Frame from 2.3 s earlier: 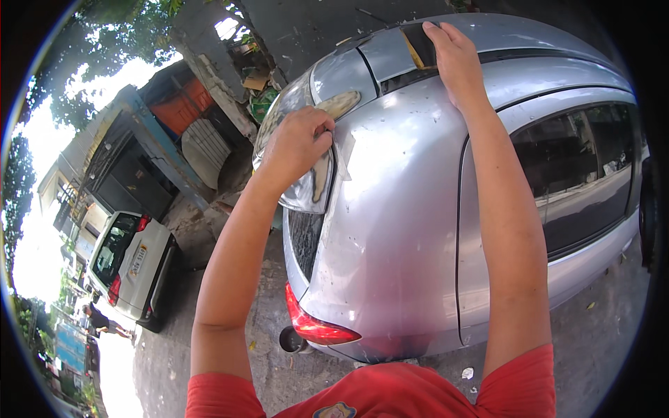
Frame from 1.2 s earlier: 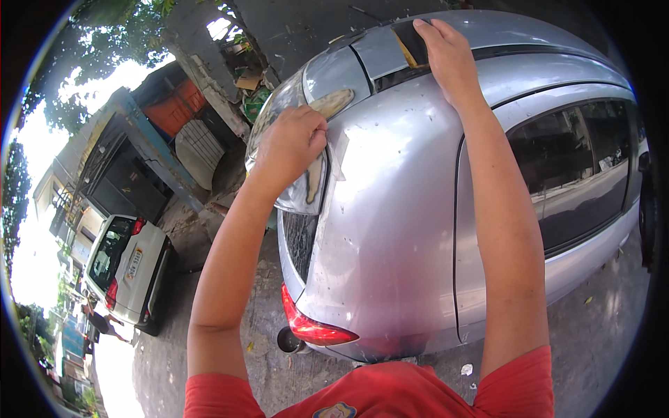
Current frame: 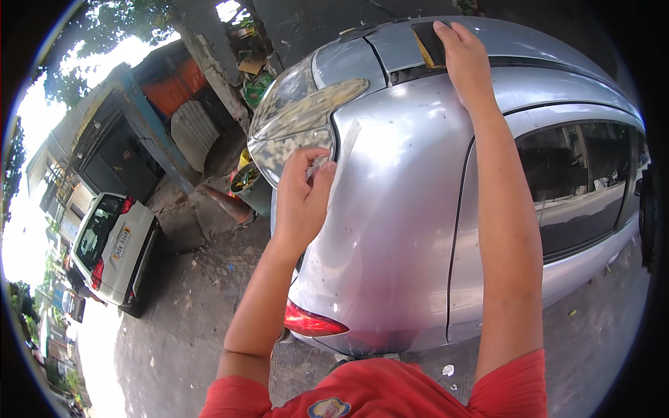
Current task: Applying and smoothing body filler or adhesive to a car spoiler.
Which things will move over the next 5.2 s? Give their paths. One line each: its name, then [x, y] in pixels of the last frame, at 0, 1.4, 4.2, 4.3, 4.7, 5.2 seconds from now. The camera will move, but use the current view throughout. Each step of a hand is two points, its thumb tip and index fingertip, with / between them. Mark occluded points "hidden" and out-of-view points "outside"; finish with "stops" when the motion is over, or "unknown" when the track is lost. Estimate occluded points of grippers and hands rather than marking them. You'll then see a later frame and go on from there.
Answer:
black sandpaper with yellow backing: [430, 45] [419, 48] [431, 60] [429, 61] [433, 64] [426, 66]
small gray sandpaper scrap: [316, 167] hidden [315, 144] [314, 144] [338, 181] hidden
left hand: [325, 166]/[322, 157] [337, 124]/[337, 121] [326, 139]/[322, 135] [324, 139]/[320, 135] [327, 174]/[332, 153] [327, 176]/[328, 156]

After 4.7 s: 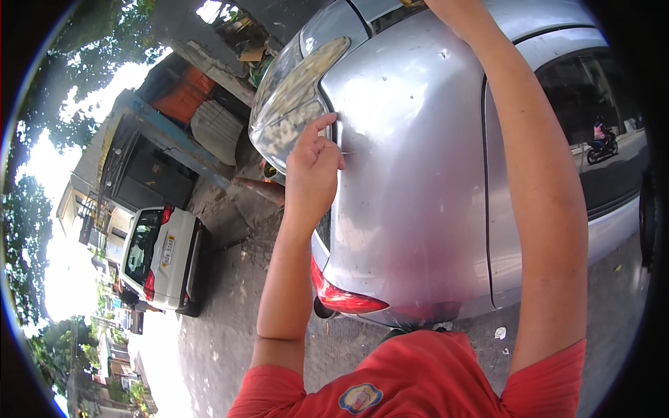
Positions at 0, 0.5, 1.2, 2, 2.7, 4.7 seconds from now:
black sandpaper with yellow backing: [414, 3] [406, 8] [408, 5] [411, 3] outside [438, 28]
small gray sandpaper scrap: [345, 154] hidden hidden hidden [323, 79] hidden
left hand: [330, 148]/[333, 125] [330, 151]/[327, 129] [333, 144]/[330, 130] [327, 140]/[320, 106] [316, 88]/[323, 77] [342, 346]/[338, 345]
right hand: outside outside outside outside outside [429, 18]/[418, 9]

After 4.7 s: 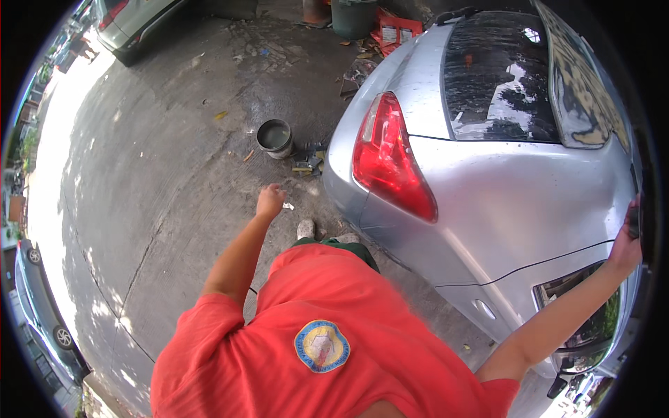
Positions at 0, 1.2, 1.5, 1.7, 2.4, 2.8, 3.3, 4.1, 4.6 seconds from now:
black sandpaper with yellow backing: [633, 220] [236, 171] [236, 153] [268, 147] [274, 148] [274, 143] [273, 136] [251, 133] [268, 214]
left hand: [286, 194]/[280, 188] [227, 164]/[235, 170] [224, 148]/[231, 154] [234, 144]/[233, 153] [263, 153]/[265, 154] [276, 161]/[276, 162] [268, 139]/[270, 132] [248, 137]/[244, 132] [269, 200]/[273, 197]
right hand: [639, 222]/[639, 206] [237, 171]/[241, 167] [234, 151]/[237, 152] [266, 147]/[269, 147] [278, 147]/[278, 146] [283, 163]/[286, 166] [274, 139]/[275, 141] [256, 130]/[255, 135] [267, 228]/[273, 222]

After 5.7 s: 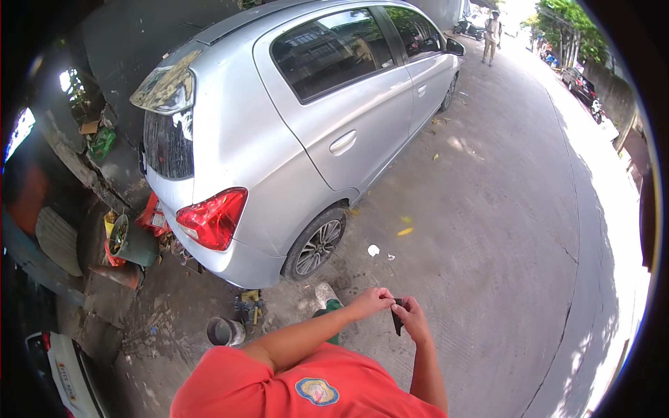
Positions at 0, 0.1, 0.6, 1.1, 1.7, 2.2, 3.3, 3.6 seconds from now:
black sandpaper with yellow backing: [398, 316] [403, 308] [434, 272] [329, 162] [231, 41] [190, 60] stops
left hand: [393, 302]/[390, 302] [399, 293]/[398, 295] [353, 251]/[355, 246] [323, 169]/[321, 171] [176, 76]/[169, 77] [155, 90]/[151, 85] stops
right hand: [394, 307]/[397, 304] [401, 297]/[403, 297] [427, 272]/[431, 271] [326, 163]/[325, 163] [233, 41]/[232, 41] [193, 59]/[189, 58] stops

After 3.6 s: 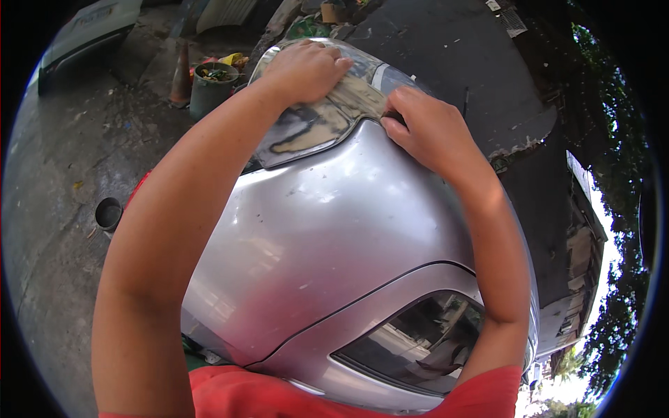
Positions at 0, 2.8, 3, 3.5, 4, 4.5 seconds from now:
black sandpaper with yellow backing: [391, 115] hidden hidden hidden [257, 135] [357, 97]
left hand: [333, 69]/[338, 61] [348, 73]/[333, 78] [354, 73]/[339, 77] [305, 91]/[302, 54] [281, 141]/[281, 127] [359, 109]/[354, 100]

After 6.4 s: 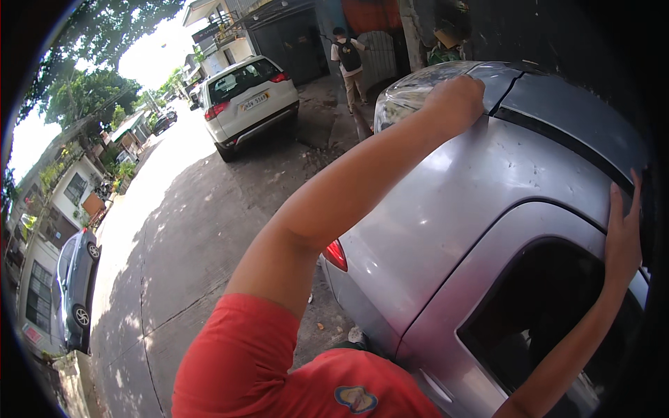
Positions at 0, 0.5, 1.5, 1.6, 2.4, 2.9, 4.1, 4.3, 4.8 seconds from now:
black sandpaper with yellow backing: hidden hidden hidden hidden [458, 82] [464, 87] [270, 291] [241, 302] [227, 294]
left hand: [477, 102]/[472, 98] [479, 105]/[478, 99] [479, 104]/[481, 100] [478, 104]/[480, 100] [462, 91]/[457, 85] [471, 99]/[466, 97] [276, 289]/[274, 288] [248, 299]/[246, 298] [231, 281]/[230, 283]
right hand: [619, 190]/[635, 172] [621, 191]/[636, 175] [623, 193]/[637, 176] [623, 193]/[637, 176] [620, 192]/[634, 180] [618, 193]/[633, 181] [426, 168]/[442, 141] [415, 179]/[437, 156] [404, 168]/[429, 156]

